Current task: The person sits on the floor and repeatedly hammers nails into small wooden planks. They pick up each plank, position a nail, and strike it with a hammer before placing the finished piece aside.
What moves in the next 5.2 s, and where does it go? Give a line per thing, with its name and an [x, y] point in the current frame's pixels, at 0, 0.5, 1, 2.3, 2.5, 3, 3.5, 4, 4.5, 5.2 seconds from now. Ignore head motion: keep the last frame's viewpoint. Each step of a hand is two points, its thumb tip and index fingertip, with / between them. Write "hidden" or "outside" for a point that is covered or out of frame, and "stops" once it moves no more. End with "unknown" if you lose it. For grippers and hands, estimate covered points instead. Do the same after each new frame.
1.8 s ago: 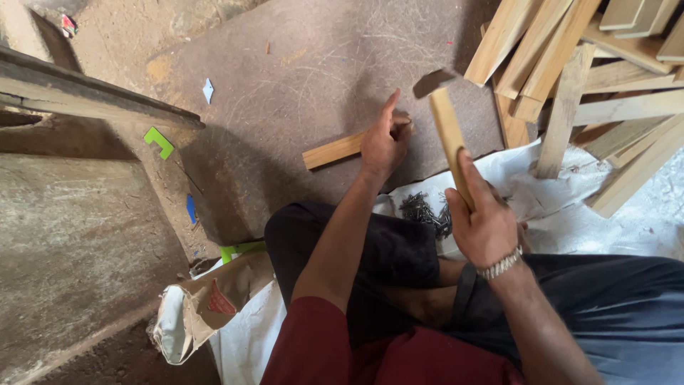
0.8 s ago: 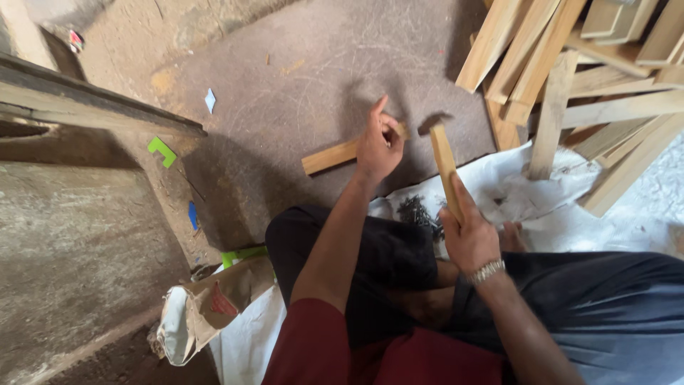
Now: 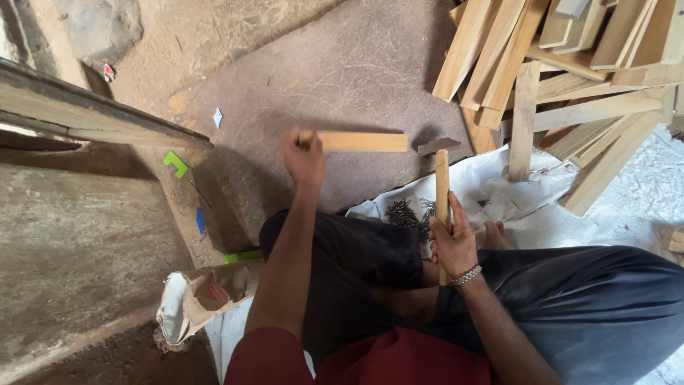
wooden-handled hammer: [442, 189] [420, 194] [425, 171] [439, 179] [437, 178] [408, 140] [402, 143] [406, 149] [422, 197] [451, 152]
golden-brown wooden plank: [354, 141] [350, 152] [350, 152] [343, 145] [342, 144] [339, 147] [339, 147] [341, 150] [332, 147] [633, 148]
left hand: [320, 132]/[305, 126] [411, 227]/[407, 215] [414, 224]/[413, 220] [387, 123]/[390, 117] [388, 124]/[390, 117] [385, 130]/[373, 101] [385, 131]/[368, 100] [378, 134]/[357, 100] [370, 133]/[367, 107] [642, 158]/[639, 149]
right hand: [430, 222]/[451, 192] [417, 235]/[429, 199] [419, 212]/[433, 177] [428, 212]/[449, 183] [425, 213]/[448, 183] [407, 185]/[419, 149] [406, 188]/[413, 154] [405, 185]/[412, 156] [410, 220]/[429, 196] [425, 207]/[438, 185]

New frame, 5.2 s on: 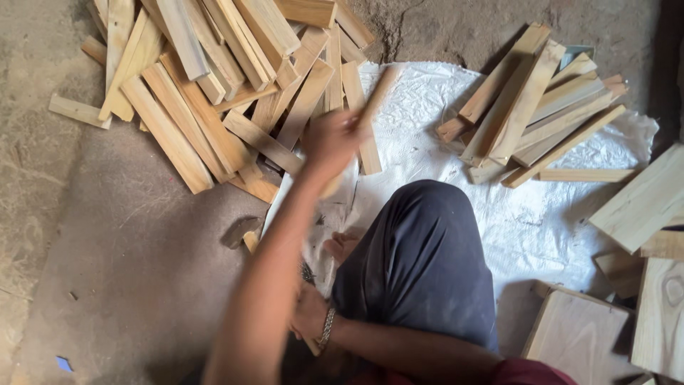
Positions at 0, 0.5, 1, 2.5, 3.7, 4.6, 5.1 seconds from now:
wooden-handled hammer: [253, 244] [270, 256] [263, 263] [222, 308] [265, 293] [257, 289] [251, 287]
golden-brown wooden plank: [361, 123] [505, 84] [505, 84] hidden hidden hidden hidden
pale wooden plank: [360, 112] [360, 112] [364, 131] [173, 332] [173, 332] [174, 321] [172, 321]
left hand: [365, 134]/[361, 125] [394, 150]/[365, 120] [352, 155]/[367, 145] [298, 328]/[293, 324] [278, 328]/[278, 318] [187, 274]/[182, 269] [193, 275]/[185, 271]
right hand: [272, 309]/[273, 273] [279, 316]/[276, 292] [279, 316]/[276, 302] [248, 340]/[225, 304] [278, 324]/[274, 283] [269, 325]/[270, 280] [272, 327]/[264, 281]

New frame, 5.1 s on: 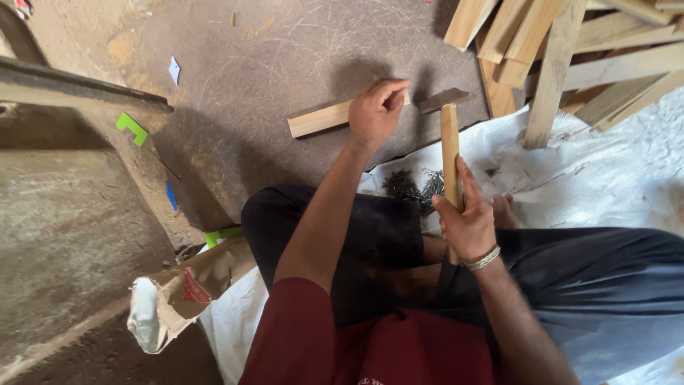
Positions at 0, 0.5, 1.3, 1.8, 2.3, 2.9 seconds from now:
wooden-handled hammer: [450, 153] [434, 122] [429, 128] [432, 135] [451, 172] [447, 178]
left hand: [404, 93]/[406, 83] [403, 95]/[387, 55] [403, 99]/[385, 54] [395, 104]/[377, 58] [398, 103]/[398, 80] [313, 133]/[291, 117]
right hand: [435, 200]/[462, 159] [429, 181]/[445, 137] [429, 184]/[439, 137] [427, 189]/[443, 146] [436, 214]/[464, 174] [431, 214]/[460, 175]

